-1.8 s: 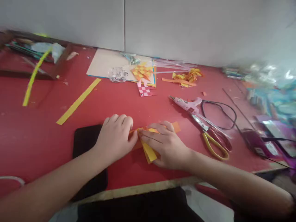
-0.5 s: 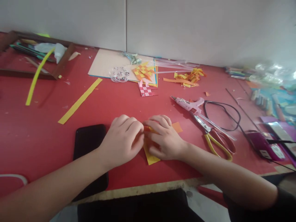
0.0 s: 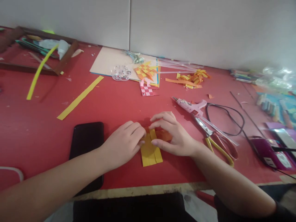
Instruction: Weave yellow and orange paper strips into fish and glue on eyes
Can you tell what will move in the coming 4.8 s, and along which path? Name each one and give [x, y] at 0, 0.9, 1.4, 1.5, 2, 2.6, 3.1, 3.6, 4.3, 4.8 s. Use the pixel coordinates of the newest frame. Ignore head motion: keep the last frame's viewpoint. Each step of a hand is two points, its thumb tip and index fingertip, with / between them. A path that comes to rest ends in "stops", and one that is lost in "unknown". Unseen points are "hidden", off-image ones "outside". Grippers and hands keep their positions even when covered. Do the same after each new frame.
orange paper strip: [163, 135] [157, 130] [161, 136] [164, 135] [161, 134] [157, 134] [160, 135] stops
left hand: [141, 138]/[140, 140] [143, 137]/[140, 142] [144, 138]/[142, 139] [144, 138]/[143, 138] [143, 139]/[144, 134] [142, 138]/[143, 134] [144, 139]/[145, 133] stops
right hand: [151, 142]/[149, 130] [148, 128]/[152, 131] [161, 124]/[155, 123] [160, 133]/[155, 134] [151, 135]/[148, 137] [150, 136]/[148, 136] [154, 135]/[148, 135] [162, 131]/[162, 127] [162, 132]/[164, 133] [163, 131]/[163, 134]

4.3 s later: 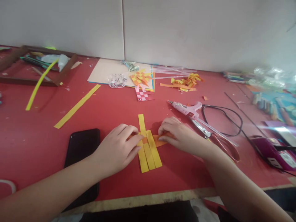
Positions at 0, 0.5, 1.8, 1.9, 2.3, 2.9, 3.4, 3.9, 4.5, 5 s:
orange paper strip: [158, 140] [158, 140] [145, 143] [145, 142] [144, 142] [145, 145] [144, 142] [149, 142] [151, 142] [153, 141]
left hand: [138, 144]/[142, 138] [139, 144]/[143, 137] [140, 145]/[138, 133] [137, 143]/[137, 135] [141, 148]/[140, 133] [144, 152]/[144, 135] [141, 145]/[141, 138] [137, 141]/[142, 142] [142, 148]/[146, 141] [144, 151]/[154, 146]
right hand: [160, 136]/[162, 138] [161, 135]/[161, 138] [161, 142]/[152, 133] [161, 139]/[152, 133] [154, 137]/[148, 137] [152, 139]/[146, 138] [151, 137]/[149, 136] [158, 142]/[157, 143] [159, 154]/[154, 150] [160, 153]/[156, 153]

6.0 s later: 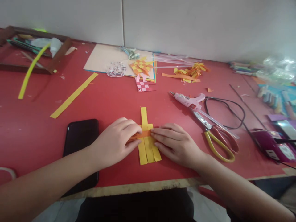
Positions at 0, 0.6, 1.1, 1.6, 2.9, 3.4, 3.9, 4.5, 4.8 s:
orange paper strip: [146, 134] [149, 133] [151, 132] [150, 132] [157, 136] [157, 136] [145, 135] stops
pink hot glue gun: [190, 101] [190, 101] [190, 101] [190, 101] [189, 104] [195, 116] [174, 147] [174, 150] [173, 149]
left hand: [139, 138]/[138, 136] [141, 139]/[147, 133] [140, 139]/[147, 133] [140, 139]/[146, 133] [138, 136]/[140, 136] [133, 135]/[140, 134] stops
right hand: [158, 142]/[150, 137] [158, 142]/[151, 136] [160, 138]/[154, 133] [160, 138]/[154, 134] [206, 98]/[192, 95] [193, 117]/[189, 111] [177, 138]/[173, 139] [179, 141]/[174, 141] [177, 140]/[174, 141]

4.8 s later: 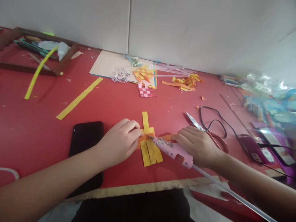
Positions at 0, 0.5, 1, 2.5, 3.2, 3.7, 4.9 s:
orange paper strip: [146, 138] [148, 137] [147, 137] [159, 140] [157, 139] [157, 139] [146, 133]
pink hot glue gun: [173, 151] [176, 149] [176, 146] [165, 129] [183, 109] [184, 107] [184, 107]
right hand: [177, 143]/[174, 144] [178, 145]/[175, 144] [183, 145]/[181, 143] [179, 128]/[183, 129] [200, 102]/[187, 103] [144, 126]/[149, 126] [156, 138]/[149, 141]

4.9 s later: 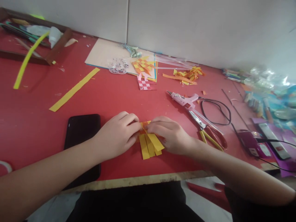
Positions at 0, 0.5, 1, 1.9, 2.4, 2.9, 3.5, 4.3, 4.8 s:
orange paper strip: [145, 126] [145, 127] [148, 129] [147, 127] [147, 129] [146, 127] [140, 132] [150, 132] [137, 137]
left hand: [136, 131]/[139, 131] [139, 130]/[144, 127] [139, 131]/[144, 127] [137, 131]/[143, 128] [138, 131]/[143, 128] [141, 133]/[143, 133] [140, 133]/[141, 131] [138, 129]/[144, 128] [137, 129]/[145, 128]
right hand: [155, 132]/[148, 135] [155, 142]/[147, 141] [155, 160]/[150, 143] [154, 138]/[145, 136] [155, 138]/[148, 138] [154, 139]/[149, 141] [152, 141]/[147, 140] [153, 142]/[150, 142] [154, 144]/[151, 139]

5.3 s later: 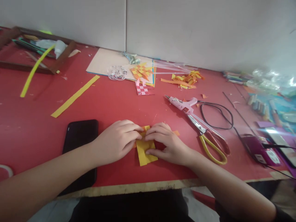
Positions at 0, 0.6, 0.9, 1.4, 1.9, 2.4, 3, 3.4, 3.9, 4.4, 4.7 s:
orange paper strip: [144, 134] [145, 131] [145, 130] [157, 138] [143, 134] [143, 134] [143, 133] [141, 141] [145, 132] [147, 134] [163, 135]
left hand: [136, 138]/[141, 140] [139, 140]/[137, 143] [138, 141]/[137, 141] [142, 153]/[140, 142] [141, 142]/[145, 130] [140, 137]/[142, 130] [134, 133]/[142, 118] [135, 134]/[140, 132] [139, 138]/[142, 143] [140, 141]/[144, 142] [141, 141]/[146, 140]
right hand: [147, 150]/[144, 141] [146, 144]/[144, 140] [147, 152]/[145, 136] [153, 157]/[149, 138] [150, 152]/[147, 145] [147, 151]/[144, 147] [146, 150]/[139, 141] [149, 149]/[142, 141] [153, 154]/[150, 146] [152, 141]/[148, 134] [153, 133]/[153, 131]

